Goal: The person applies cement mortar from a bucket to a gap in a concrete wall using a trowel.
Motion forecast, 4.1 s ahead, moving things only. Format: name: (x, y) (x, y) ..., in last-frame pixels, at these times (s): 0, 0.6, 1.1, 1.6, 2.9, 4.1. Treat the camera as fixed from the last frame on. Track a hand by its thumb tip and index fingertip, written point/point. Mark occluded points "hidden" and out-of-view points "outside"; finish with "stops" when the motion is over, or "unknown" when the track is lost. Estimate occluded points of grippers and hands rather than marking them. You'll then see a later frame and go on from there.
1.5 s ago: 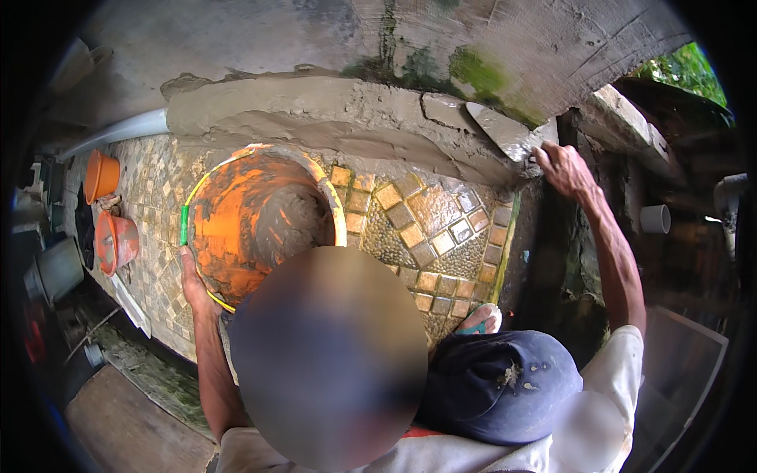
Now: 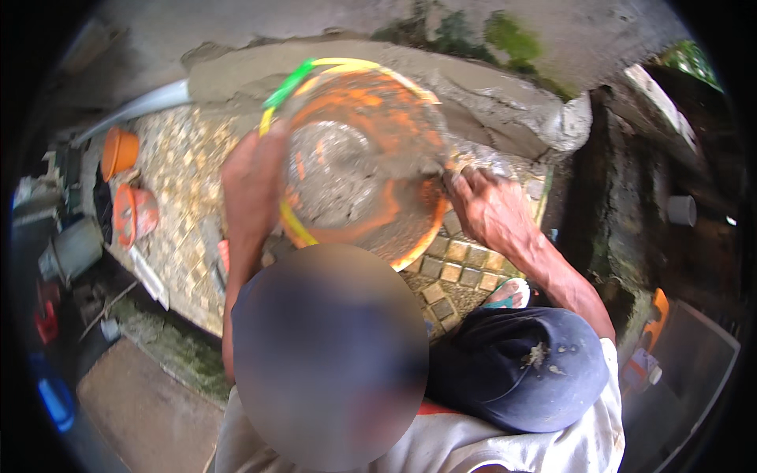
orange bucket with yellow and green handle: (357, 166) (371, 172) (368, 173) (359, 180) (374, 171) (290, 202)
pointed trowel with wooden handle: (420, 171) (403, 206) (411, 188) (419, 159) (391, 219) (337, 37)
left hand: (277, 129)/(279, 159) (335, 127)/(337, 139) (359, 124)/(345, 144) (342, 124)/(337, 132) (342, 133)/(344, 128) (208, 231)/(223, 220)
right hand: (460, 197)/(460, 184) (453, 213)/(439, 193) (442, 216)/(443, 207) (426, 181)/(419, 161) (431, 241)/(429, 231) (388, 56)/(386, 44)

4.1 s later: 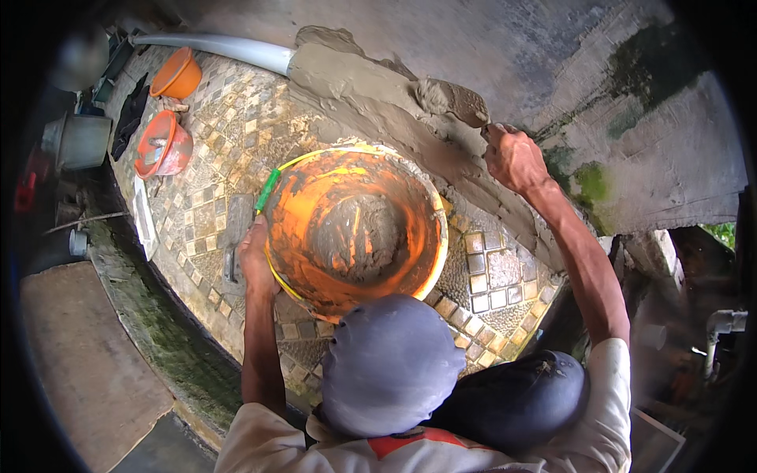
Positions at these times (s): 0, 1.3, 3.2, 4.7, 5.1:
orange bucket with yellow and green handle: (355, 232) (383, 220) (452, 246) (323, 222) (282, 236)
pointed trowel with wooden handle: (464, 108) (527, 200) (438, 228) (505, 261) (473, 255)
left hand: (257, 218)/(276, 215) (289, 182)/(308, 185) (442, 195)/(433, 206) (227, 205)/(248, 201) (199, 245)/(224, 235)
right hand: (497, 149)/(497, 137) (540, 258)/(545, 240) (465, 268)/(455, 242) (506, 303)/(516, 295) (482, 263)/(486, 249)

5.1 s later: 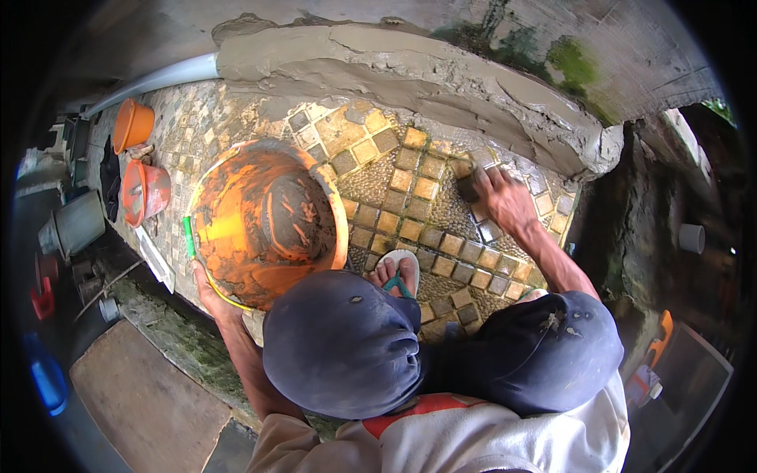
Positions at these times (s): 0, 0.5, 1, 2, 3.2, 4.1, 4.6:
orange bucket with yellow and green handle: (267, 225) (271, 226) (274, 224) (280, 230) (288, 232) stops
pointed trowel with wooden handle: (470, 180) (420, 120) (406, 99) (367, 96) (340, 99) (331, 109) (299, 97)
left hand: (193, 266)/(215, 246) (195, 266)/(215, 246) (195, 266)/(213, 246) (197, 268)/(213, 249) (203, 272)/(220, 252) stops
right hand: (482, 187)/(482, 170) (450, 142)/(443, 122) (433, 124)/(434, 107) (402, 115)/(397, 101) (383, 115)/(368, 95) (374, 121)/(356, 101) (337, 112)/(324, 95)

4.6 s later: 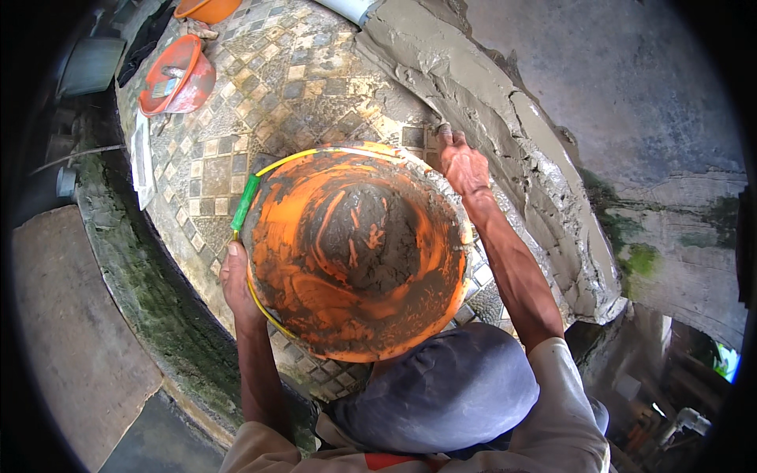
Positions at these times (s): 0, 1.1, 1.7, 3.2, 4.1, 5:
orange bucket with yellow and green handle: (357, 251) (355, 252) (358, 250) (544, 314) (545, 315) (419, 212)
pointed trowel with wooden handle: (426, 109) (401, 95) (416, 77) (524, 235) (475, 300) (590, 269)
left hand: (227, 243)/(256, 225) (229, 246)/(258, 230) (233, 243)/(261, 227) (565, 263)/(543, 279) (556, 274)/(541, 282) (325, 156)/(345, 152)
right hand: (452, 153)/(449, 127) (425, 131)/(427, 114) (433, 117)/(439, 108) (522, 287)/(532, 264) (493, 332)/(500, 326) (585, 312)/(588, 289)

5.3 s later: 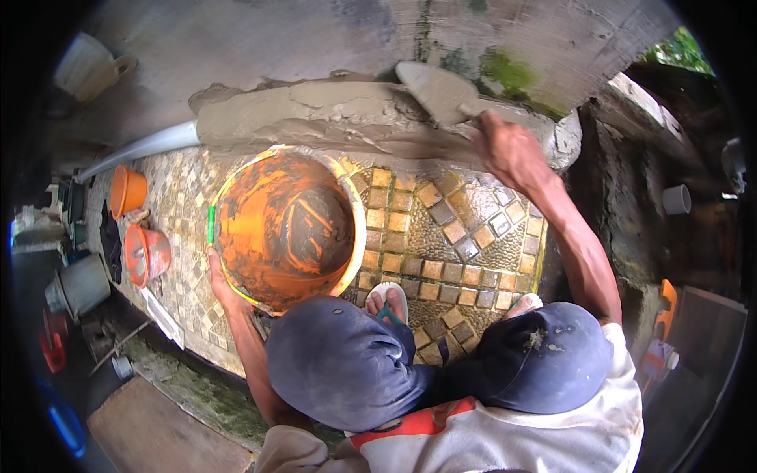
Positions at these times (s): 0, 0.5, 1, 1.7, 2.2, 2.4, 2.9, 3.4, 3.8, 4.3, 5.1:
orange bucket with yellow and green handle: (287, 229) (282, 230) (293, 223) (365, 219) (374, 217) (375, 218) (379, 222) (375, 221) (382, 229) (353, 217) (341, 223)
pointed trowel with wooden handle: (445, 97) (471, 127) (557, 145) (370, 188) (395, 219) (392, 184) (394, 216) (385, 190) (388, 223) (348, 261) (349, 214)
left hand: (209, 252)/(231, 237) (206, 258)/(228, 241) (206, 238)/(225, 225) (335, 176)/(335, 192) (357, 186)/(346, 208) (348, 187)/(339, 212) (343, 191)/(338, 215) (327, 199)/(327, 215) (342, 207)/(334, 229) (270, 211)/(284, 224) (273, 191)/(288, 198)
right hand: (478, 133)/(483, 125) (489, 133)/(504, 136) (581, 168)/(591, 174) (417, 214)/(404, 193) (435, 235)/(418, 217) (435, 214)/(420, 195) (431, 249)/(431, 250) (423, 211)/(418, 199) (421, 243)/(420, 235) (352, 252)/(350, 270) (408, 228)/(399, 215)

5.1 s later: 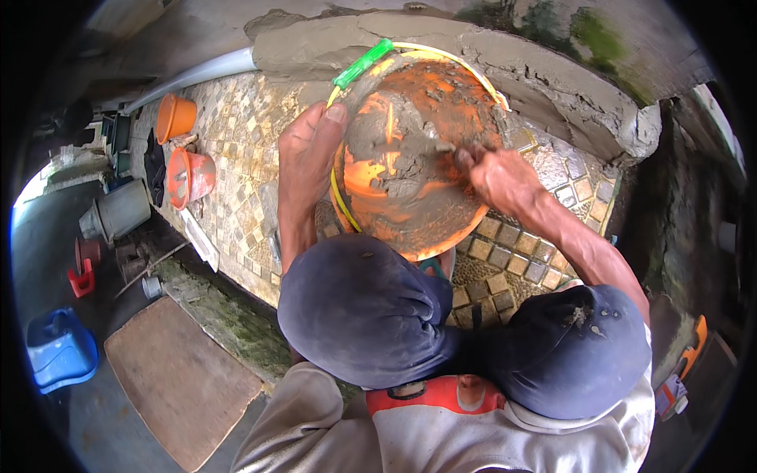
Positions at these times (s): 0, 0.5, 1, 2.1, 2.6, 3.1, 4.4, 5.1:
orange bucket with yellow and green handle: (416, 151) (430, 145) (440, 136) (461, 149) (456, 153) (456, 144) (435, 153) (440, 151)
pointed trowel with wooden handle: (423, 147) (426, 162) (436, 130) (434, 181) (464, 142) (427, 208) (459, 180) (470, 171)
left hand: (344, 103)/(360, 115) (352, 90)/(372, 101) (359, 88)/(372, 98) (393, 93)/(410, 105) (416, 107)/(411, 133) (388, 99)/(403, 109) (418, 106)/(412, 133) (419, 102)/(413, 127)
right hand: (484, 177)/(477, 160) (482, 178)/(462, 154) (448, 167)/(433, 145) (488, 207)/(484, 208) (493, 173)/(494, 178) (441, 207)/(442, 220) (504, 189)/(502, 174) (504, 195)/(507, 176)

